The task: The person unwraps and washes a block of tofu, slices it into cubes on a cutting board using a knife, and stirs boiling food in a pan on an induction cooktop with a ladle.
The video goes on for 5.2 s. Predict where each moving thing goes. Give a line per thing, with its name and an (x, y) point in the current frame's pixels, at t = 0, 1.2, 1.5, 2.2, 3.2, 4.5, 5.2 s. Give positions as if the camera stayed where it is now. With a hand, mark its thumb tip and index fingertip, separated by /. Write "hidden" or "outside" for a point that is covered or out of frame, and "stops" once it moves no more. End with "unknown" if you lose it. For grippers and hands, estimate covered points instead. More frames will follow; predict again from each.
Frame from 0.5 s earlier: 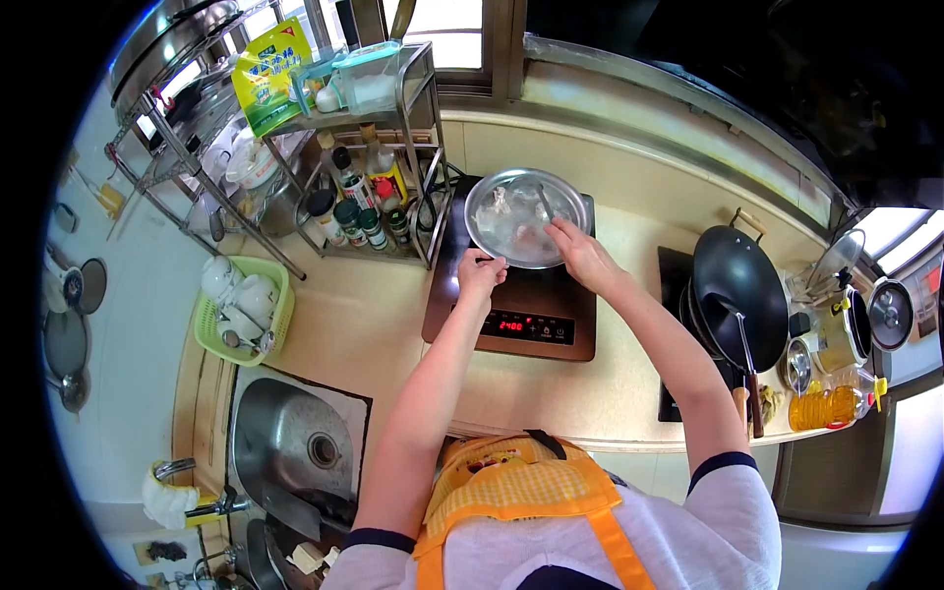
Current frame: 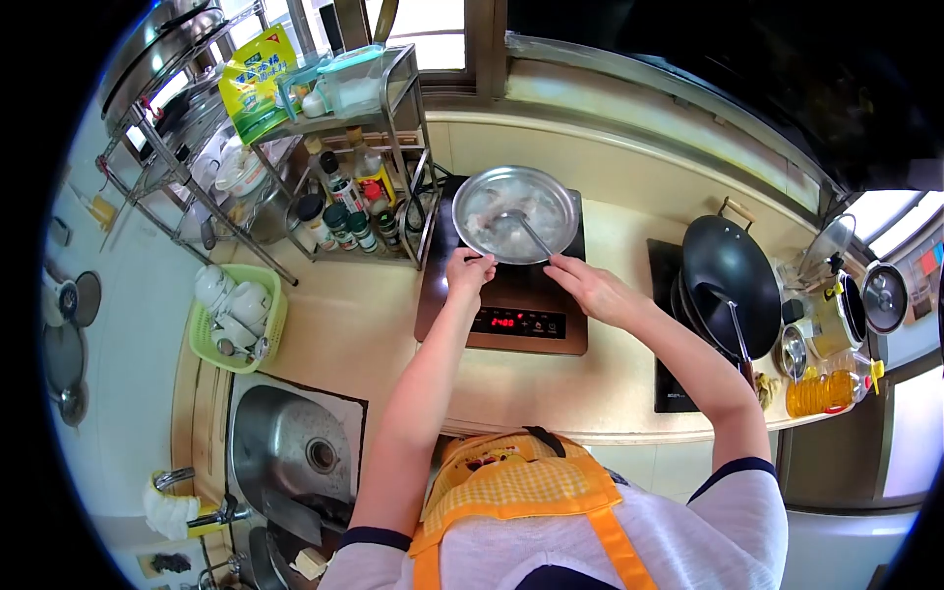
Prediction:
metal ladle: (533, 236) (565, 216) (549, 211) hidden (528, 236) (560, 230) (530, 247)
left hand: (491, 255)/(481, 252) (564, 348)/(552, 322) (550, 364)/(546, 339) (455, 401)/(455, 381) (454, 408)/(454, 389) (476, 378)/(479, 359) (467, 393)/(469, 375)
right hand: (576, 285)/(552, 267) (594, 263)/(583, 242) (567, 247)/(553, 228) (569, 277)/(547, 262) (560, 281)/(537, 261) (577, 286)/(563, 255) (550, 293)/(536, 271)

